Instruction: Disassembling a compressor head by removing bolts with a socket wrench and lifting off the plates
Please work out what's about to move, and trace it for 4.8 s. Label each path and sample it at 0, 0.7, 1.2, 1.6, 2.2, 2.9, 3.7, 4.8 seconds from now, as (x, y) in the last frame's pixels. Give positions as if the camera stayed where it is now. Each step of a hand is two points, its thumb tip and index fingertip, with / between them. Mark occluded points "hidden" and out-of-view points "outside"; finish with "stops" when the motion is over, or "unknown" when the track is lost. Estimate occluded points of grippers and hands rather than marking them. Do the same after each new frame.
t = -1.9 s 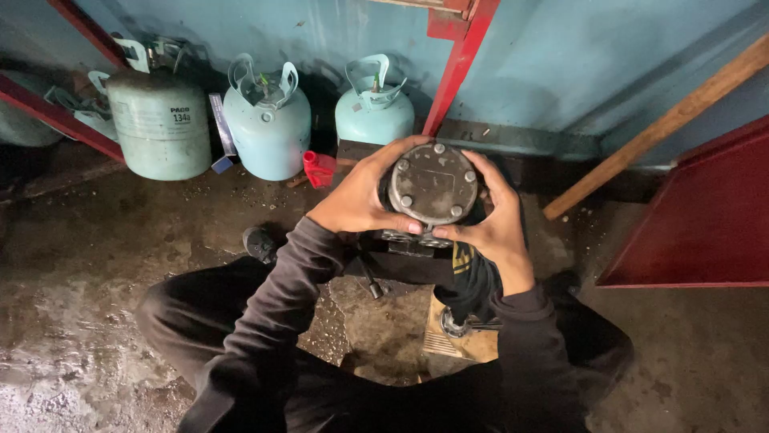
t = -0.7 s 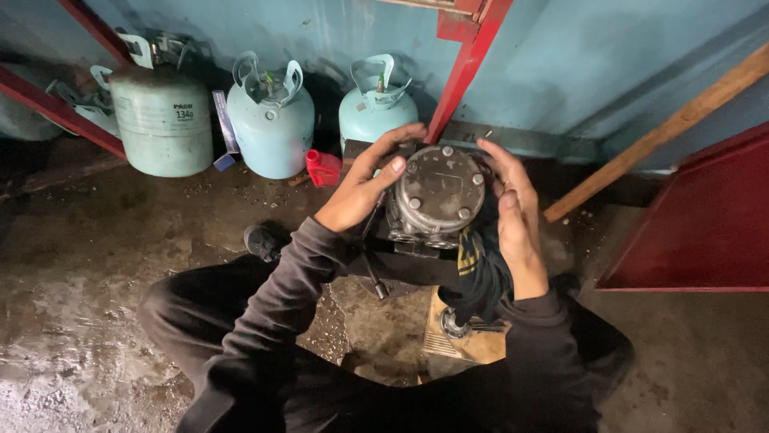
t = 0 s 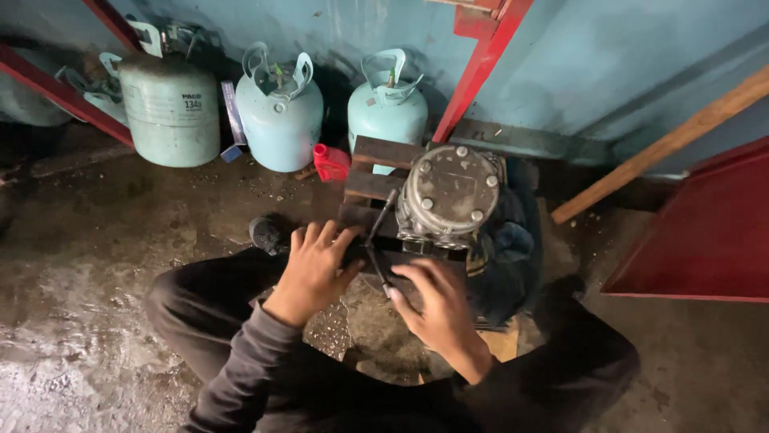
Y-shaped socket wrench: (368, 244) (355, 243) (386, 216) (447, 148) (479, 138) (434, 118) (414, 144) (510, 160)
left hand: (357, 262)/(355, 229) (349, 249)/(352, 232) (391, 230)/(397, 203) (450, 245)/(396, 148) (454, 241)/(432, 155) (451, 242)/(428, 159) (452, 243)/(425, 160) (453, 241)/(431, 154)
right hand: (395, 291)/(400, 269) (375, 278)/(363, 246) (402, 230)/(422, 209) (479, 150)/(483, 137) (505, 137)/(501, 138) (445, 110)/(470, 107) (435, 140)/(452, 139) (509, 150)/(528, 156)

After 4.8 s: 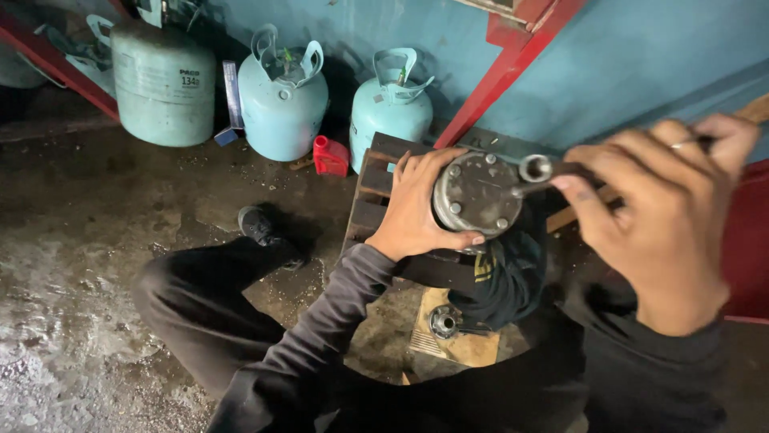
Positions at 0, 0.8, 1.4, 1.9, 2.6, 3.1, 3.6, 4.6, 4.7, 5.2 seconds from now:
metal compressor body: (477, 200) (476, 201) (492, 213) (492, 215) (490, 211) (486, 209) (483, 208) (482, 206) (480, 208) (470, 211)
Y-shaped socket wrench: (601, 168) (623, 187) (606, 163) (595, 158) (564, 135) (560, 132) (532, 124) (507, 123) (512, 121) (499, 140)
left hand: (478, 243)/(464, 155) (478, 241)/(464, 155) (499, 241)/(508, 164) (497, 239)/(505, 166) (499, 239)/(493, 153) (495, 238)/(483, 150) (490, 242)/(478, 149) (490, 241)/(468, 144) (488, 240)/(468, 142) (483, 241)/(469, 150)
right hand: (557, 157)/(574, 165) (581, 172)/(608, 183) (572, 152)/(599, 152) (567, 148)/(590, 145) (541, 132)/(559, 129) (537, 128)/(556, 122) (510, 122)/(526, 114) (484, 120)/(498, 112) (488, 118)/(505, 110) (479, 139)/(494, 130)

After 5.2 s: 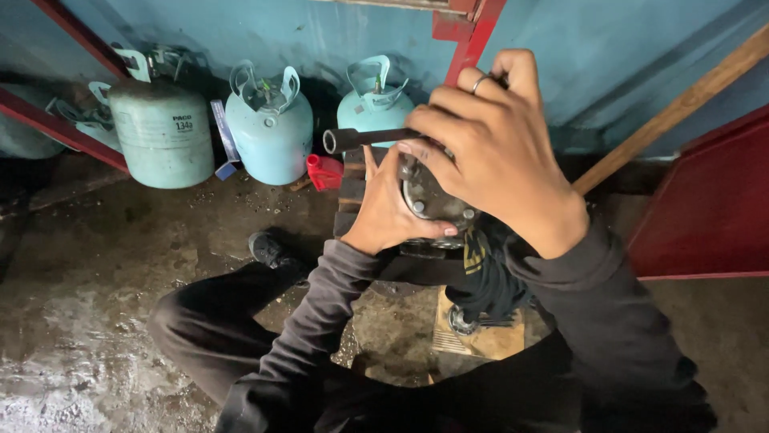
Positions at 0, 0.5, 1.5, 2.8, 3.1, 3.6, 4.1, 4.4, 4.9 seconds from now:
metal compressor body: (433, 206) (423, 207) (434, 185) (447, 198) (446, 199) stops
Y-shaped socket wrench: (427, 132) (419, 159) (454, 199) (532, 167) (534, 154) (528, 128) (503, 127) (495, 130) (475, 152)
left hand: (450, 233)/(422, 146) (448, 236)/(433, 154) (448, 252)/(427, 146) (450, 251)/(434, 143) (450, 251)/(435, 146) (450, 252)/(438, 148) (447, 253)/(437, 152) (449, 255)/(437, 150) (449, 252)/(448, 159)
right hand: (408, 135)/(419, 124) (398, 162)/(403, 144) (444, 202)/(446, 184) (503, 164)/(523, 158) (510, 152)/(529, 148) (505, 126)/(526, 124) (479, 127)/(499, 118) (473, 134)/(490, 122) (457, 154)/(469, 141)

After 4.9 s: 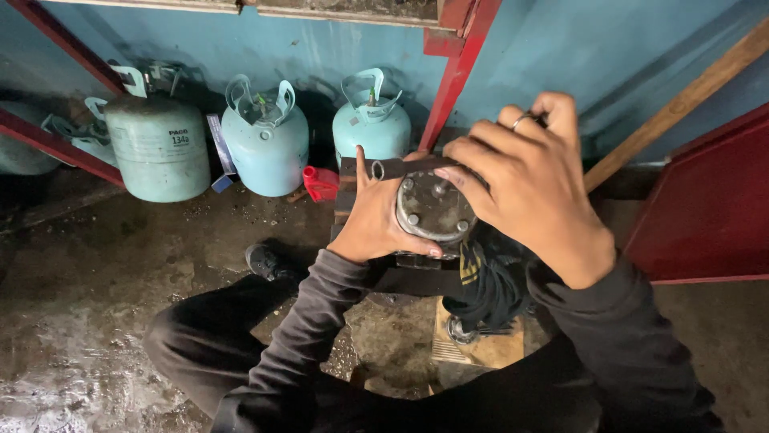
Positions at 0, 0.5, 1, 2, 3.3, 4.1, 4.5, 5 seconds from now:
Y-shaped socket wrench: (459, 161) (460, 163) (485, 169) (340, 257) (362, 269) stops
left hand: (440, 259)/(436, 167) (437, 256)/(430, 164) (400, 225)/(374, 160) (313, 253)/(318, 271) (354, 236)/(351, 219) (407, 192)/(367, 185) (420, 194)/(385, 194) (414, 201)/(393, 200)
right hand: (443, 163)/(455, 150) (446, 163)/(457, 149) (478, 151)/(501, 161) (357, 264)/(360, 248) (504, 243)/(495, 230) (470, 190)/(444, 213) (470, 192)/(442, 217) (468, 199)/(443, 223)

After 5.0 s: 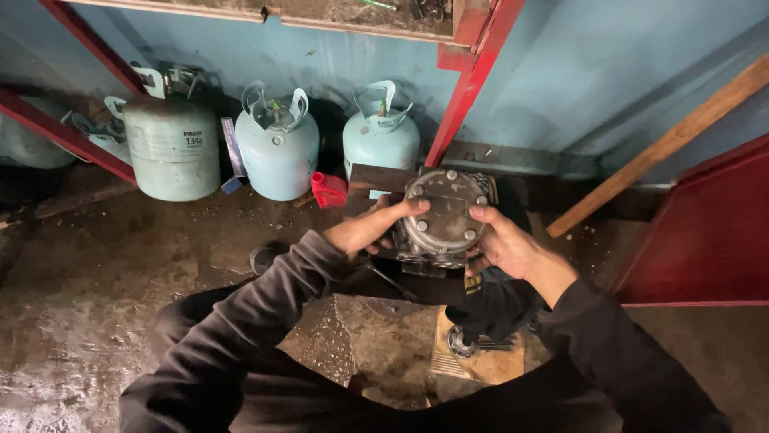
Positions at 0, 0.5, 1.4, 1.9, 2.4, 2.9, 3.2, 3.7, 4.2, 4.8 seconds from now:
metal compressor body: (442, 219) (451, 228) (451, 238) (448, 237) (445, 235) (447, 210) (446, 207) (447, 209) (446, 213) (447, 216)
left hand: (422, 204)/(400, 202) (426, 224)/(421, 178) (435, 281)/(414, 193) (417, 296)/(405, 205) (402, 284)/(396, 219) (413, 248)/(400, 204) (410, 242)/(404, 204) (405, 235)/(401, 215) (400, 217)/(405, 223) (393, 217)/(397, 226)
right hand: (476, 205)/(449, 228) (484, 224)/(464, 224) (475, 287)/(472, 196) (457, 309)/(478, 201) (456, 300)/(475, 213) (463, 264)/(462, 214) (473, 241)/(475, 214) (468, 241)/(466, 225) (464, 241)/(482, 194) (470, 266)/(485, 203)

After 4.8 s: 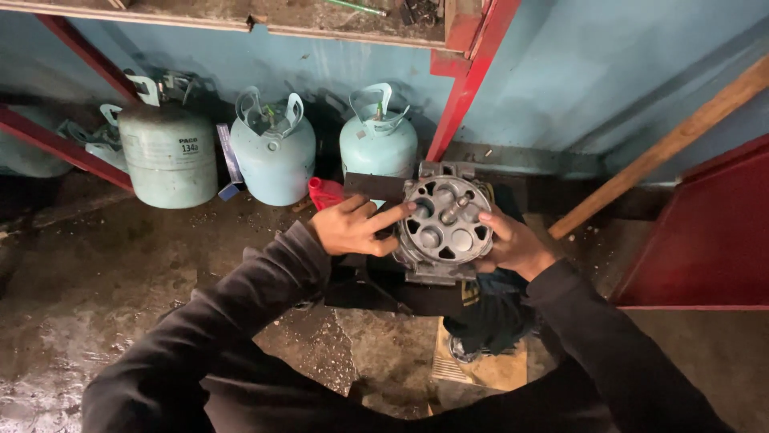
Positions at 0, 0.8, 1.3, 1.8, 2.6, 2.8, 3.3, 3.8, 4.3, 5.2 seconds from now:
dark rag with yellow print: (493, 313) (493, 313) (493, 313) (493, 313) (497, 332) (494, 324) (503, 299) (465, 328) (467, 330) (462, 338)
left hand: (387, 229)/(391, 239) (359, 240)/(361, 228) (365, 271)/(354, 268) (391, 313)/(387, 296) (481, 349)/(482, 330) (478, 360)/(478, 347) (429, 323)/(389, 277) (456, 278)/(396, 207) (464, 281)/(399, 210) (467, 282)/(400, 207)
right hand: (467, 272)/(482, 210) (480, 260)/(472, 262) (529, 270)/(533, 270) (505, 289)/(512, 283) (478, 352)/(497, 320) (509, 339)/(505, 330) (500, 266)/(516, 246) (454, 285)/(456, 266) (463, 301)/(464, 285) (440, 285)/(433, 257)

